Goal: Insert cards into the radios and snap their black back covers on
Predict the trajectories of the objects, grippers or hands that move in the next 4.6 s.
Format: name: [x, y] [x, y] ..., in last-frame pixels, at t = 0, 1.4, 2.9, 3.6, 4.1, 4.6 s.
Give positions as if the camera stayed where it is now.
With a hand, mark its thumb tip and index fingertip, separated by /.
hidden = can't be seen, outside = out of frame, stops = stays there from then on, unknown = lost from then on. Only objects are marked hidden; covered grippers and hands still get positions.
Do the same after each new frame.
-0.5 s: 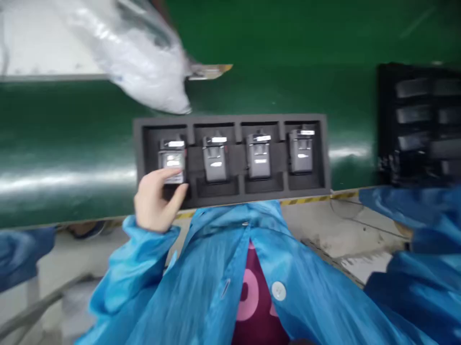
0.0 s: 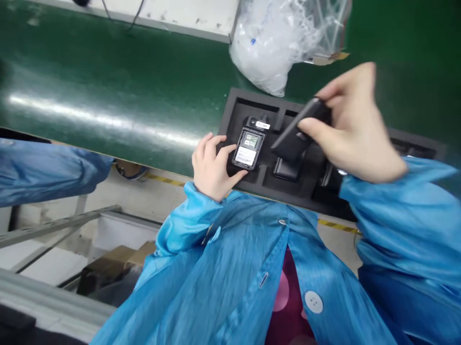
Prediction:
gray foam tray of radios: [324, 161] [324, 161] [314, 166] [380, 169] [385, 131] [411, 81]
black radio back cover: [301, 129] [254, 145] [246, 147] [296, 147] [323, 112] [350, 57]
left hand: [243, 171]/[235, 148] [243, 171]/[233, 152] [250, 163]/[240, 142] [282, 159]/[272, 139] [312, 114]/[299, 99] [325, 112]/[322, 74]
right hand: [306, 122]/[327, 94] [244, 144]/[248, 129] unknown

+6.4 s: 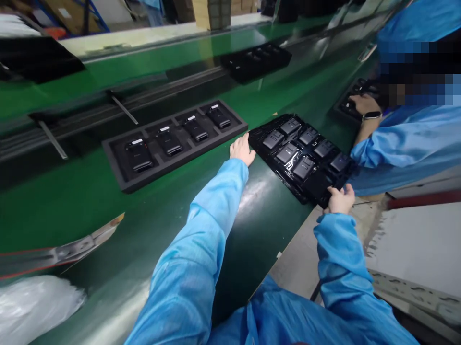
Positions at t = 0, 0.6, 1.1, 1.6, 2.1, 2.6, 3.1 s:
black plastic tray of back covers: [305, 155] [302, 152] [296, 151] [302, 152] [298, 156] [299, 156] [307, 157]
left hand: [252, 151]/[248, 134] [248, 152]/[252, 137] [250, 149]/[254, 131] [253, 144]/[251, 134] [249, 155]/[249, 144] [250, 155]/[249, 142] [246, 166]/[242, 147]
right hand: [335, 184]/[344, 182] [335, 178]/[344, 174] [317, 189]/[331, 176] [319, 188]/[331, 181] [326, 194]/[336, 183] [324, 197]/[335, 182] [325, 194]/[340, 180]

